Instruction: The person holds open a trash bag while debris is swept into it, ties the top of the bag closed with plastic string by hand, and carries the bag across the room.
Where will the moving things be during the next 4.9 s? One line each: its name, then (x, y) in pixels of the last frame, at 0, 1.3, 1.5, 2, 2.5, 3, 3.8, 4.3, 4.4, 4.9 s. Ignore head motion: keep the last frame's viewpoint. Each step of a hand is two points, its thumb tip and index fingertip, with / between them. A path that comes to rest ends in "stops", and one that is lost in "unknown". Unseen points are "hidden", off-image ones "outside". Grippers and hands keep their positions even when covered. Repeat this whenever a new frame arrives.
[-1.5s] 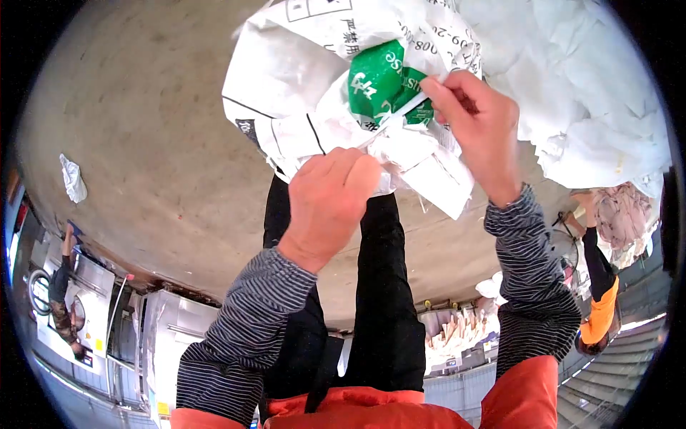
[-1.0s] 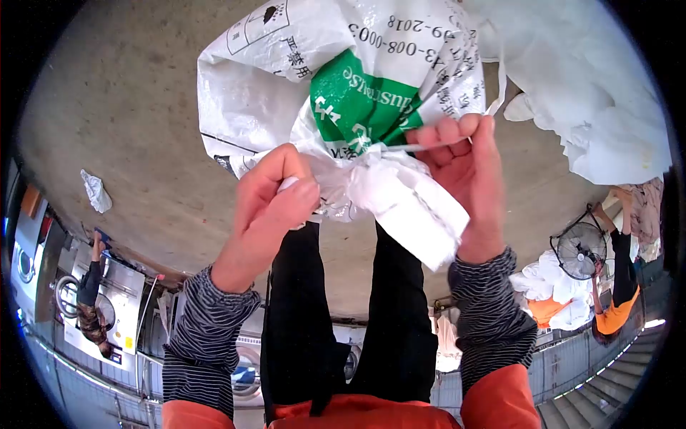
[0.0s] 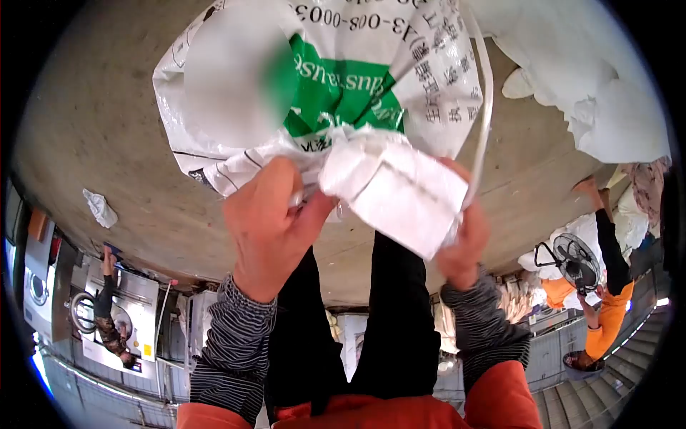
white woven trash bag with green logo: (322, 91) (233, 131) (247, 140) (246, 138) (252, 105) (234, 114) (233, 117) (236, 128) (234, 131) (213, 140)
white plastic string: (481, 145) (225, 220) (208, 202) (193, 176) (266, 144) (254, 194) (249, 178) (264, 184) (255, 192) (230, 206)
left hand: (330, 195)/(300, 196) (237, 218)/(232, 218) (166, 203)/(168, 201) (77, 117)/(69, 92) (292, 203)/(278, 180) (255, 210)/(245, 196) (233, 193)/(239, 190) (251, 208)/(243, 191) (242, 216)/(250, 210) (219, 195)/(235, 188)
right hand: (432, 202)/(421, 200) (263, 199)/(240, 175) (272, 195)/(270, 174) (266, 188)/(283, 172) (270, 162)/(290, 147) (271, 168)/(272, 158) (263, 177)/(250, 167) (275, 177)/(285, 166) (272, 177)/(277, 162) (228, 230)/(187, 180)

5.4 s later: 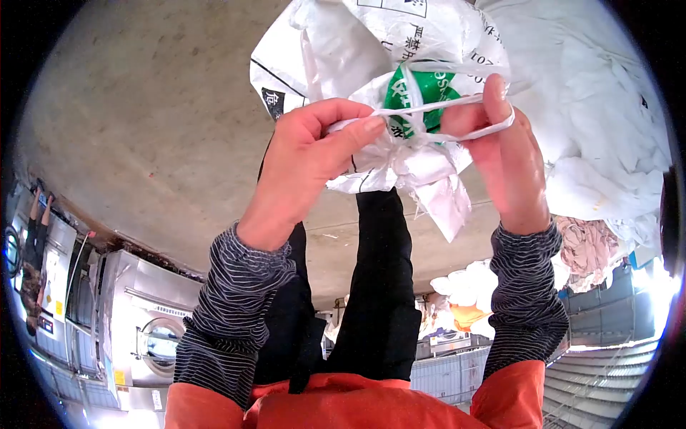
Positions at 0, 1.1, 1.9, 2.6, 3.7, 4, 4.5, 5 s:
white woven trash bag with green logo: (381, 80) (382, 81) (381, 89) (388, 64) (392, 46) (387, 69) (388, 71) (389, 64)
white plastic string: (413, 109) (417, 111) (410, 145) (431, 125) (315, 134) (405, 128) (383, 165) (411, 132)
left hand: (375, 123)/(379, 124) (348, 131)/(344, 114) (356, 220)/(357, 216) (377, 123)/(402, 132) (415, 167)/(407, 118) (393, 133)/(404, 135) (371, 151)/(375, 143) (398, 131)/(408, 115)
right hand: (490, 83)/(445, 92) (460, 91)/(458, 88) (484, 120)/(467, 102) (496, 105)/(469, 102) (404, 153)/(413, 132) (443, 153)/(445, 118) (407, 286)/(416, 251) (435, 139)/(424, 125)

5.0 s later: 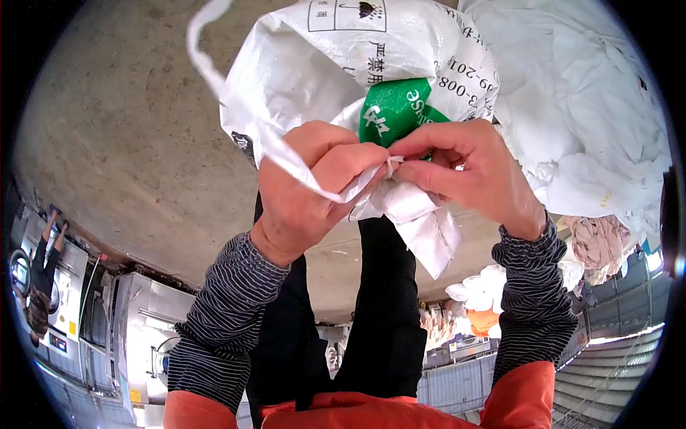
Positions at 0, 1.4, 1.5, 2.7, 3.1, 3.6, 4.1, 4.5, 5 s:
white woven trash bag with green logo: (359, 91) (356, 107) (356, 105) (357, 97) (360, 95) (361, 100) (372, 83) (371, 96) (377, 98)
white plastic string: (386, 166) (373, 182) (377, 183) (388, 153) (397, 146) (377, 177) (408, 159) (424, 157) (411, 183)
left hand: (374, 166)/(378, 152) (348, 164)/(366, 167) (348, 163)/(368, 164) (377, 182)/(382, 148) (391, 190)/(391, 171) (380, 172)/(390, 170) (387, 173)/(406, 166) (387, 178)/(400, 172) (310, 224)/(318, 205)
right hand: (413, 171)/(401, 156) (450, 175)/(440, 146) (454, 177)/(446, 153) (399, 171)/(411, 166) (403, 150)/(415, 151) (437, 242)/(432, 225) (438, 163)/(418, 141) (459, 149)/(464, 143) (495, 191)/(500, 181)

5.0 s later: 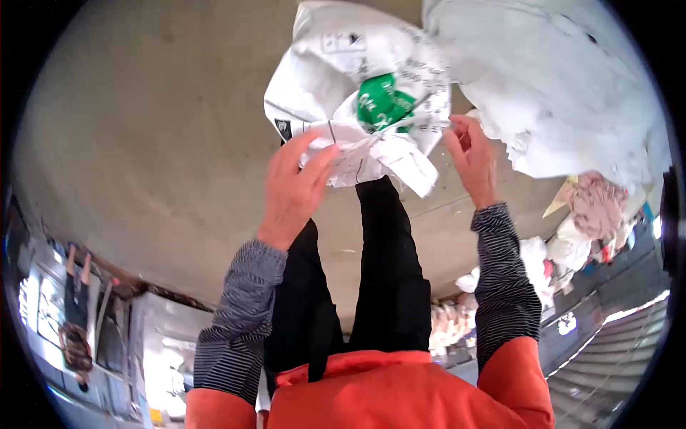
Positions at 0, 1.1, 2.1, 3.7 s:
white woven trash bag with green logo: (359, 94) (359, 94) (343, 90) (177, 39)
left hand: (321, 171)/(325, 153) (306, 257)/(300, 215) (96, 310)/(96, 308) (48, 289)/(48, 290)
right hand: (446, 138)/(449, 131) (387, 315)/(381, 314) (391, 258)/(405, 238) unknown

